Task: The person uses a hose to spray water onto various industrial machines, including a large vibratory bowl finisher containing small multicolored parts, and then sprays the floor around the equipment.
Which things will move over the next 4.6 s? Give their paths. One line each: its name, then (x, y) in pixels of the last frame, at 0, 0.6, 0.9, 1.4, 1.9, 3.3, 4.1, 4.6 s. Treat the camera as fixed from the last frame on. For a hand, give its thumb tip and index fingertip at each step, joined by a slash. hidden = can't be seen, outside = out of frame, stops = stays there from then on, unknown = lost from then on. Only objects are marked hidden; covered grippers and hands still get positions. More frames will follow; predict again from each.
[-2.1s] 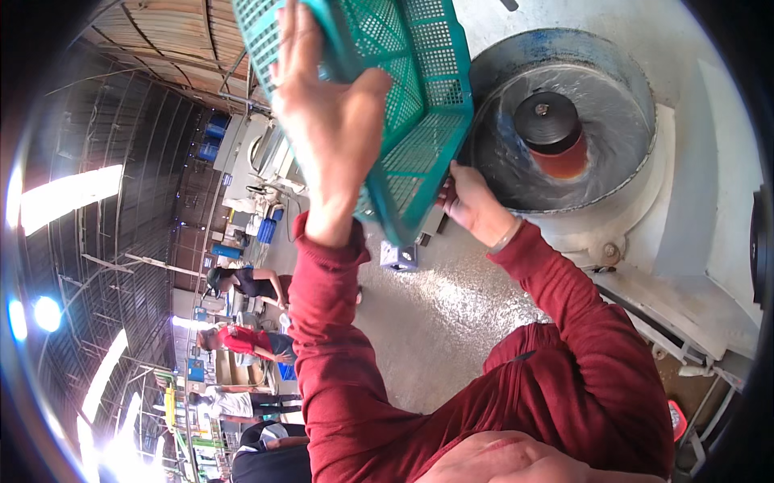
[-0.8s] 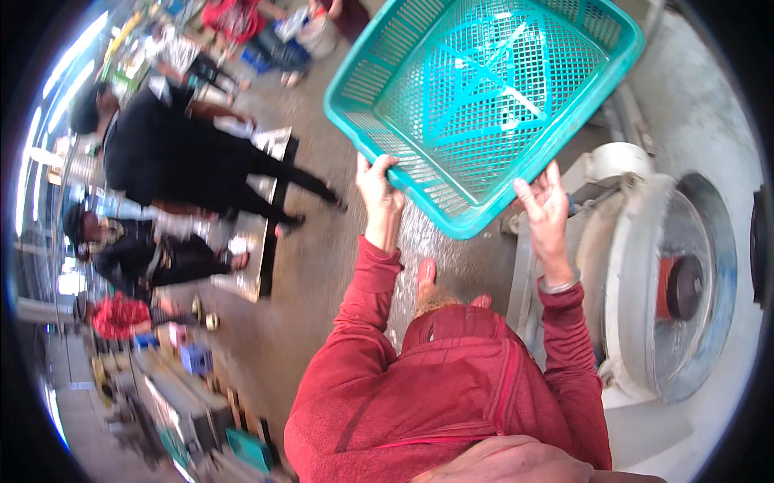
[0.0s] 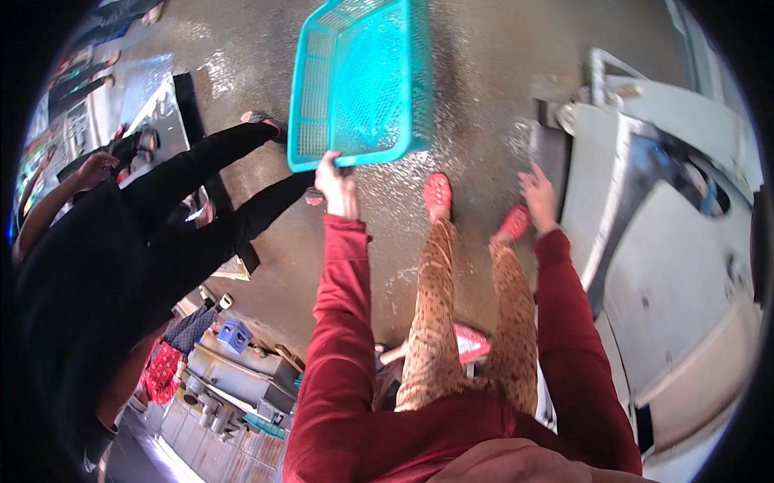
teal plastic basket: (360, 82) (399, 83) stops
left hand: (338, 151)/(330, 151) (393, 233)/(390, 224) (442, 292)/(442, 281) (443, 303)/(445, 293) (434, 286)/(436, 268) (492, 397)/(500, 390) (500, 347)/(510, 339) (516, 300)/(520, 295)
right hand: (525, 175)/(530, 162) (523, 138)/(526, 123) (525, 138)/(525, 133) (582, 303)/(608, 296) outside (444, 371)/(431, 361) (458, 375)/(449, 374) (464, 380)/(459, 376)

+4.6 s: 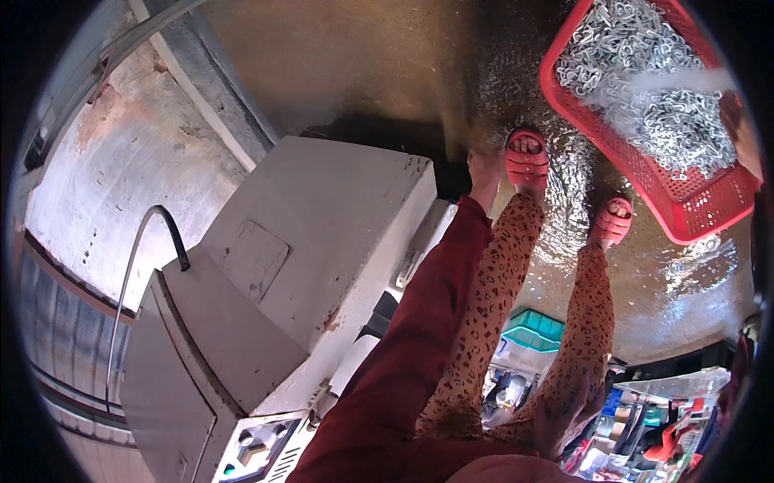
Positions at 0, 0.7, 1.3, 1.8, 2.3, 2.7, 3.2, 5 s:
small silver metal hook: hidden hidden (448, 98) (458, 92) (420, 328) (380, 472) outside hidden
left hand: (493, 149)/(485, 148) (424, 141)/(411, 151) (465, 115)/(453, 105) (463, 99)/(454, 99) (587, 325)/(586, 312) outside outside (467, 437)/(469, 432)
right hand: (549, 401)/(591, 377) (573, 388)/(618, 357) (588, 386)/(629, 359) (583, 396)/(624, 376) (587, 388)/(628, 372) (596, 416)/(622, 382) (570, 444)/(581, 433) (288, 447)/(288, 447)

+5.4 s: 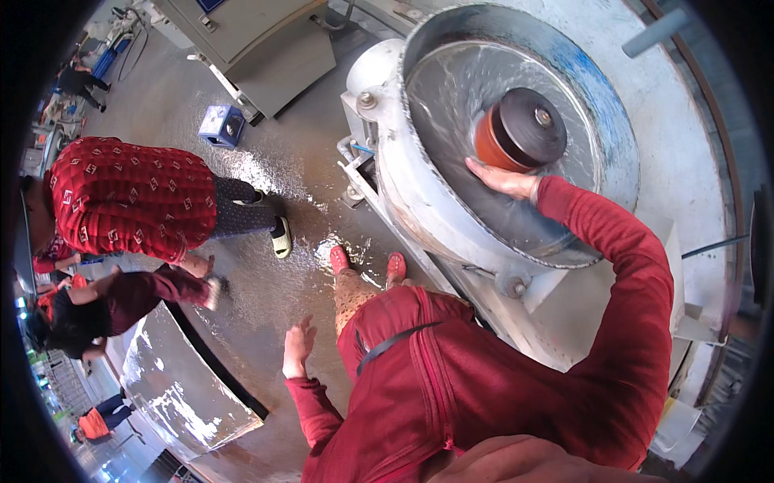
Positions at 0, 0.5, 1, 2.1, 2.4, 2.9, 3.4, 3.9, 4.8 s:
left hand: (314, 330)/(310, 316) (288, 314)/(285, 301) (308, 312)/(307, 300) (333, 318)/(331, 306) (330, 314)/(329, 302) (329, 284)/(330, 270) (312, 293)/(312, 279) (290, 306)/(290, 294) (309, 271)/(310, 259)
right hand: (470, 160)/(467, 162) (514, 188)/(521, 184) (517, 211)/(513, 208) (522, 211)/(519, 208) (552, 187)/(548, 178) (582, 194)/(581, 188) (469, 184)/(483, 165) (487, 204)/(491, 202) (571, 213)/(556, 205)

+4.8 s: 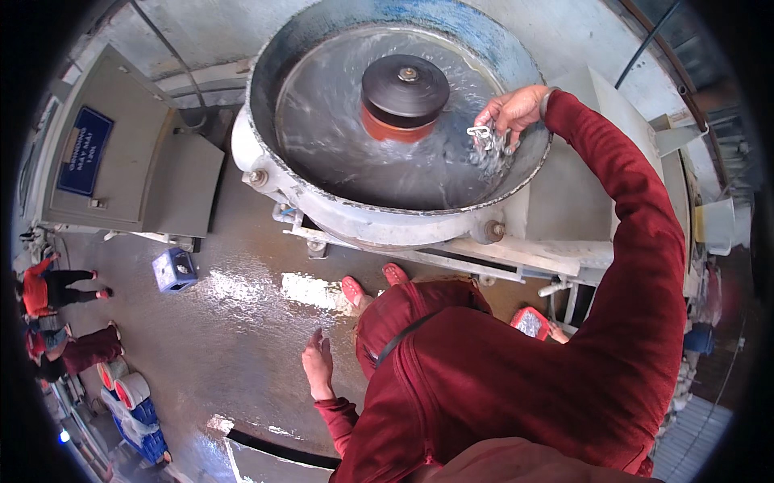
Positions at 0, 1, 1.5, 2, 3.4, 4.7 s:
left hand: (325, 342)/(319, 332) (337, 352)/(328, 341) (335, 371)/(330, 371) (281, 427)/(281, 425) outside (64, 327)/(66, 328)
right hand: (497, 138)/(479, 141) (439, 53)/(418, 49) (431, 29)/outside (256, 65)/(236, 43) (116, 317)/(120, 306) (91, 256)/(94, 256)

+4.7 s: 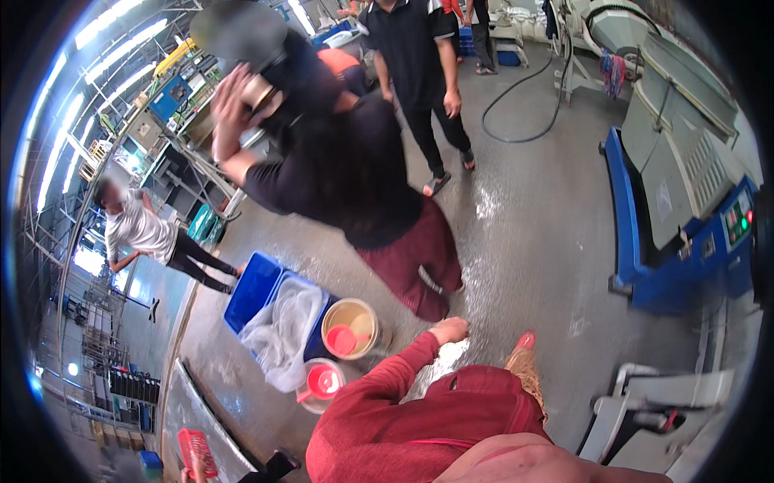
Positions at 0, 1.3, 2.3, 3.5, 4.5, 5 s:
dark grey hose with blue valve: (514, 140) (514, 140) (514, 140) hidden (494, 30) (416, 8)
left hand: (467, 336)/(467, 327) (537, 63)/(535, 64) (515, 39)/(515, 40) (508, 33)/(513, 37) (507, 36)/(515, 42) (421, 34)/(423, 36)
right hand: (551, 443)/(548, 448) (602, 130)/(609, 135) (566, 25)/(569, 25) unknown

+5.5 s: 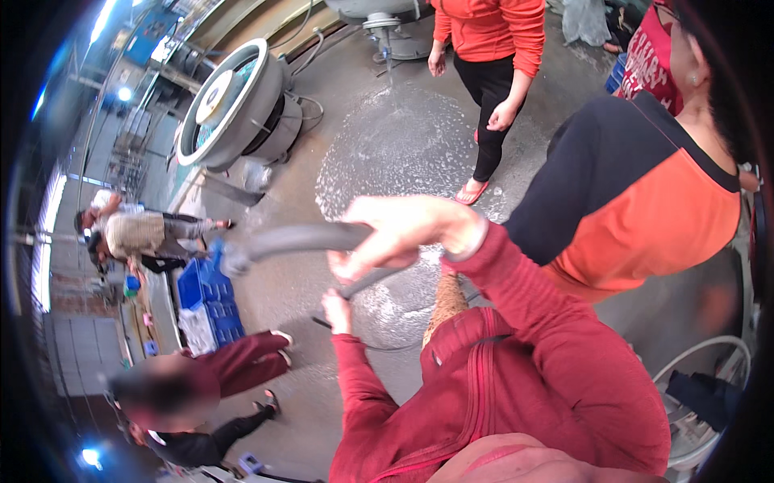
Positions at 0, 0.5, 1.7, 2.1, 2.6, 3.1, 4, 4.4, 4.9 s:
dark grey hose with blue valve: (375, 275) (406, 279) (521, 128) (549, 54) outside outside outside outside outside
left hand: (342, 299)/(336, 296) (376, 287)/(371, 279) (427, 116)/(423, 118) (455, 22)/(454, 22) outside outside outside outside outside
right hand: (355, 286)/(358, 281) (431, 218)/(429, 222) outside outside outside outside outside outside outside

